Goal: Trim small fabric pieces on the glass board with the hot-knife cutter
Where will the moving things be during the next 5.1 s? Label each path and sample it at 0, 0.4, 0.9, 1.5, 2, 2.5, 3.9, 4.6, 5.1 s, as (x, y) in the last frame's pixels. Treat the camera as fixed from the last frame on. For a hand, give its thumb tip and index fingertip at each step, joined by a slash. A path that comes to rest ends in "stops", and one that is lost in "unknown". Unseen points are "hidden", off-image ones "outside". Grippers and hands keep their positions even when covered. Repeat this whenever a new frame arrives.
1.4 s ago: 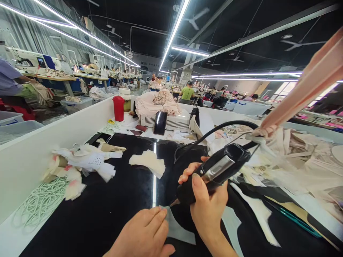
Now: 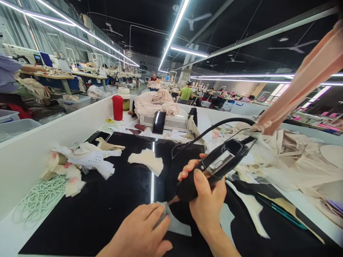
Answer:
black hot-knife cutter: (213, 168) (250, 194) (248, 199) (252, 200) (254, 200) (252, 201) (199, 188) (188, 190) (187, 191)
translucent grey fabric piece: (173, 222) (171, 222) (175, 223) (174, 224) (175, 227) (175, 226) (156, 223) (149, 230) (145, 233)
left hand: (175, 241)/(168, 220) (172, 244)/(171, 221) (174, 245)/(174, 224) (184, 245)/(184, 232) (185, 248)/(186, 234) (185, 249)/(186, 235) (134, 232)/(140, 230) (138, 233)/(139, 238) (130, 252)/(138, 238)
right hand: (193, 167)/(200, 159) (226, 188)/(230, 178) (219, 195)/(226, 181) (223, 196)/(232, 184) (225, 196)/(234, 184) (225, 197)/(233, 187) (174, 187)/(185, 173) (163, 192)/(174, 178) (163, 192)/(174, 178)

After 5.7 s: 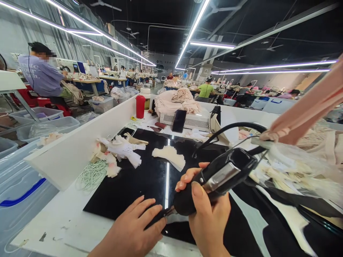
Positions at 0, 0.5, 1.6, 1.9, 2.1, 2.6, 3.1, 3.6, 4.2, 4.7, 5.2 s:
black hot-knife cutter: (216, 180) (218, 189) (236, 171) (232, 172) (231, 172) (235, 180) (234, 185) (266, 183) (238, 168) (242, 173) (248, 182)
translucent grey fabric piece: (171, 218) (167, 218) (187, 213) (186, 213) (186, 213) (184, 216) (180, 217) (181, 198) stops
left hand: (162, 228)/(166, 220) (161, 226)/(167, 217) (179, 234)/(192, 201) (179, 240)/(192, 200) (178, 244)/(192, 200) (178, 246)/(193, 202) (177, 245)/(194, 198) (164, 188)/(169, 193) (184, 228)/(188, 195) stops
right hand: (194, 179)/(202, 169) (194, 185)/(201, 174) (210, 169)/(221, 159) (209, 171)/(220, 161) (208, 169)/(218, 161) (209, 178)/(217, 167) (209, 183)/(216, 170) (236, 177)/(244, 168) (216, 165)/(227, 157) (218, 169)/(229, 162) (220, 177)/(230, 166)

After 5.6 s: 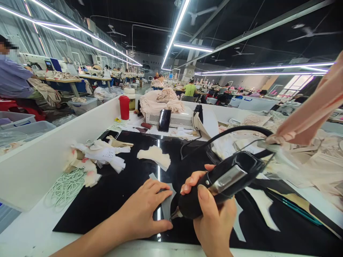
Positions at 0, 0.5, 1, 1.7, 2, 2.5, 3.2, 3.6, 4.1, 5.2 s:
black hot-knife cutter: (221, 183) (230, 179) (237, 170) (228, 180) (229, 181) (231, 188) (226, 197) (254, 181) (244, 183) (248, 172)
translucent grey fabric piece: (167, 201) (171, 194) (176, 207) (175, 208) (176, 208) (176, 210) (174, 213) (178, 212) (181, 213) (176, 213)
left hand: (169, 231)/(176, 192) (161, 209)/(168, 198) (166, 218)/(176, 222) (163, 220)/(175, 216) (164, 221)/(175, 215) (164, 225)/(178, 219) (166, 227)/(177, 218) (167, 227)/(174, 223) (170, 241)/(184, 223) (166, 212)/(175, 199)
right hand: (198, 182)/(206, 169) (209, 175)/(216, 167) (214, 166)/(223, 160) (206, 178)/(215, 167) (207, 178)/(216, 168) (207, 186)/(215, 172) (201, 196)/(206, 179) (223, 177)/(232, 168) (218, 180)/(227, 170) (226, 173)/(229, 166)

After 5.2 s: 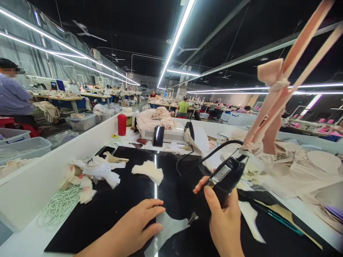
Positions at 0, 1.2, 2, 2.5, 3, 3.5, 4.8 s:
black hot-knife cutter: (222, 182) (229, 171) stops
translucent grey fabric piece: (167, 228) (154, 201) (151, 170) (152, 170) (149, 169) stops
left hand: (158, 228)/(168, 214) (152, 195)/(152, 190) (151, 165)/(151, 161) (153, 179)/(156, 176) (198, 238)/(210, 249) (214, 245)/(224, 252) outside/(224, 251)
right hand: (205, 183)/(209, 177) (162, 201)/(161, 205) (156, 171)/(154, 171) (210, 231)/(206, 232) (232, 250)/(225, 248) (234, 248)/(223, 247) (222, 161)/(220, 160)

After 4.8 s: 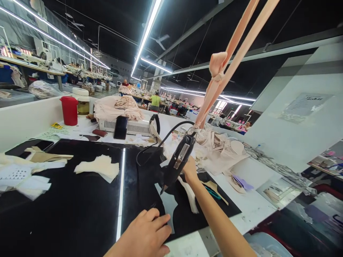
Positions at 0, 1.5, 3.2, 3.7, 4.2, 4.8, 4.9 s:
translucent grey fabric piece: (169, 203) (115, 225) hidden hidden (111, 227) stops
thin clear film piece: hidden hidden (202, 178) (203, 169) (191, 195) outside outside
left hand: (168, 248)/(168, 232) outside unknown
right hand: (177, 152)/(176, 151) (143, 203)/(137, 207) (206, 170)/(203, 172) (210, 161)/(207, 161) (199, 193)/(194, 200) (162, 231)/(141, 242) (155, 245)/(138, 247)

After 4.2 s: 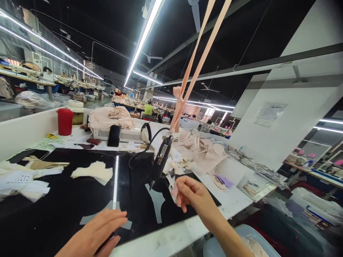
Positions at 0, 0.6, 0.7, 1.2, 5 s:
thin clear film piece: (173, 186) (130, 239) (128, 242) (121, 233) (110, 240)
left hand: (118, 240)/(128, 219) (129, 250)/(122, 255) (127, 251)/outside (103, 229)/(100, 245) (109, 253)/(105, 252)
right hand: (177, 182)/(176, 190) (149, 211)/(133, 226) (143, 221)/(131, 230) (139, 222)/(139, 232) unknown

